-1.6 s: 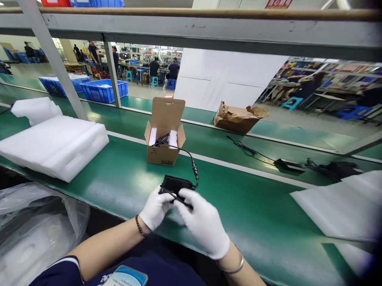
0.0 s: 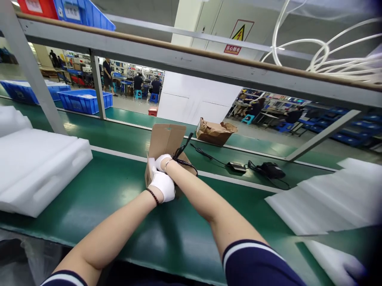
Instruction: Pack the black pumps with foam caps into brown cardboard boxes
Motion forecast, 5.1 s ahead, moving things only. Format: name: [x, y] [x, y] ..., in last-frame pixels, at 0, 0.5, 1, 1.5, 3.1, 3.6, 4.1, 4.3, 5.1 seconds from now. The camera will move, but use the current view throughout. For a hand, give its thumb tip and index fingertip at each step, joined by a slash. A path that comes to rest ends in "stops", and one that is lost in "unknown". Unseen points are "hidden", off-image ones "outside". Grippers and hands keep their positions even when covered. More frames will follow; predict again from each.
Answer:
brown cardboard box: [166, 163] [167, 179] [155, 162] stops
black power adapter with cable: [178, 155] [168, 174] [173, 171] [171, 174] [152, 163] [154, 160] [155, 159] [153, 160] [152, 162]
left hand: [178, 192]/[177, 182] [156, 193]/[171, 189] [162, 187]/[175, 186] [173, 171]/[174, 158] [152, 160]/[155, 162] [152, 164]/[162, 146] [156, 170]/[157, 156] [154, 163]/[149, 157] [151, 160]/[151, 155]
right hand: [160, 169]/[160, 170] [167, 166]/[171, 163] [186, 168]/[188, 162] [179, 158]/[184, 156] [159, 160]/[162, 165] [158, 169]/[157, 165] [157, 168]/[154, 151] [158, 167]/[155, 156] [153, 171]/[149, 152]

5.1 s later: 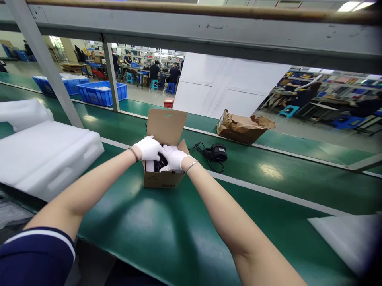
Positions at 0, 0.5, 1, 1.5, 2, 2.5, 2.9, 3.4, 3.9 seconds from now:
brown cardboard box: [164, 162] [164, 163] [167, 162] [166, 163] [167, 165] [168, 166] [168, 167] [185, 164] [258, 149]
left hand: [160, 160]/[160, 154] [158, 180]/[168, 164] [157, 179]/[167, 166] [164, 172]/[161, 153] [155, 169]/[149, 159] [160, 182]/[156, 172] [164, 180]/[156, 173] [169, 176]/[169, 162] [192, 189]/[191, 177]
right hand: [161, 172]/[159, 151] [165, 171]/[160, 154] [177, 146]/[172, 141] [175, 148]/[170, 148] [179, 172]/[177, 163] [171, 176]/[171, 179] [168, 182]/[164, 178] [175, 177]/[178, 166] [238, 165]/[245, 154]

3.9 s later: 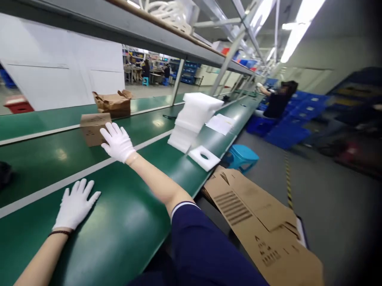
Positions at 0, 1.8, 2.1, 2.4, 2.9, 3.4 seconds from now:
brown cardboard box: hidden [62, 261] outside outside outside [104, 258]
left hand: [96, 195]/[91, 183] outside/[31, 184] outside/[25, 226] outside outside/[38, 265] outside/[109, 270]

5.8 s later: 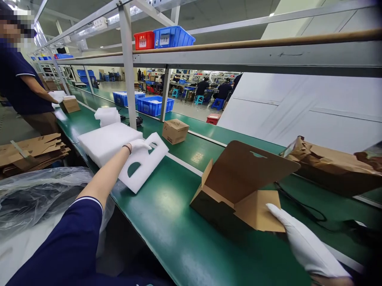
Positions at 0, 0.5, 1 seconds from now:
white foam cap with hole: [135, 171] [152, 232] [157, 241]
left hand: [151, 150]/[147, 148] [147, 155]/[146, 152] [144, 160]/[150, 152]

